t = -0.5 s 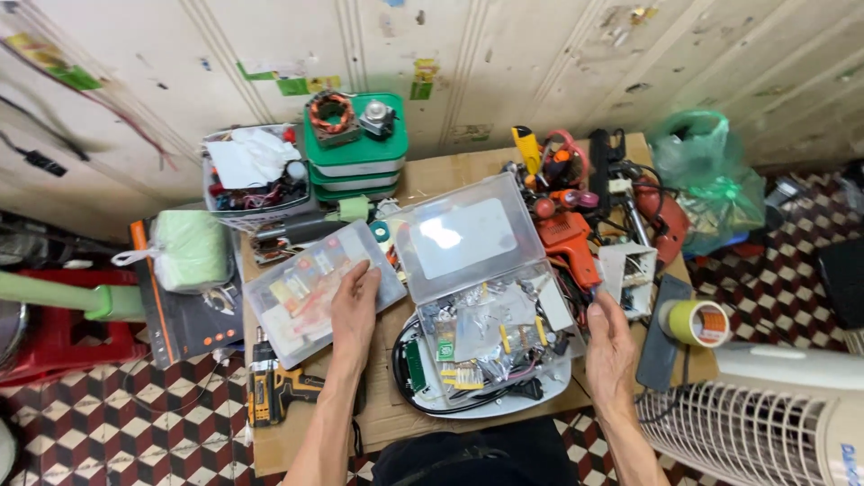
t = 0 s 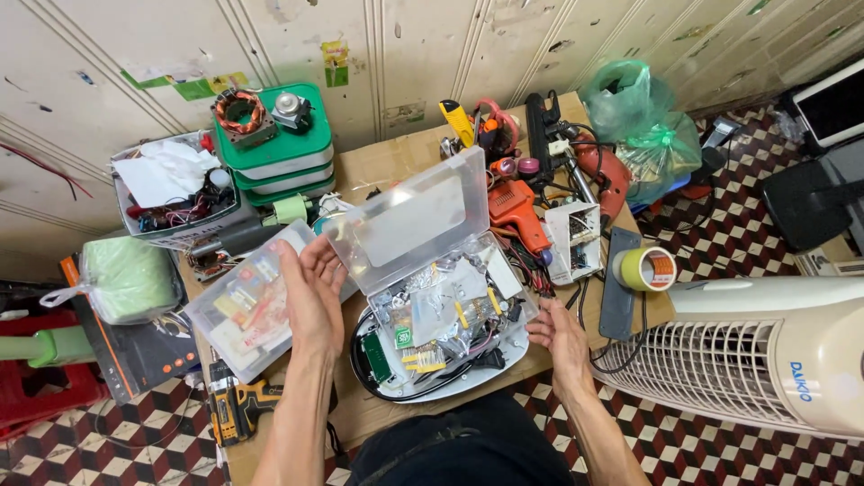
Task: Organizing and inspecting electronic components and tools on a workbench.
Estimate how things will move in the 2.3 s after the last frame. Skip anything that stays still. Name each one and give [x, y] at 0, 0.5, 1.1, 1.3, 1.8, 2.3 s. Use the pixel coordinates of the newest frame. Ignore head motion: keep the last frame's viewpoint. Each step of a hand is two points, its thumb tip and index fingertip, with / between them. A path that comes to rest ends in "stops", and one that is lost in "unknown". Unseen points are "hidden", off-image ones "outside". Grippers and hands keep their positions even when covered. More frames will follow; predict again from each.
clear plastic parts box with yellow label: [439, 304] [456, 309] [457, 308] [424, 318] [244, 301] [253, 300]
left hand: [282, 251]/[331, 239] [423, 368]/[394, 352] [435, 368]/[420, 352] [388, 390]/[371, 366] [206, 366]/[216, 352] [207, 322]/[219, 327]
right hand: [558, 305]/[540, 304] [553, 295]/[529, 299] [529, 308]/[525, 311] [504, 319]/[499, 315] [312, 281]/[326, 288] [282, 264]/[325, 249]

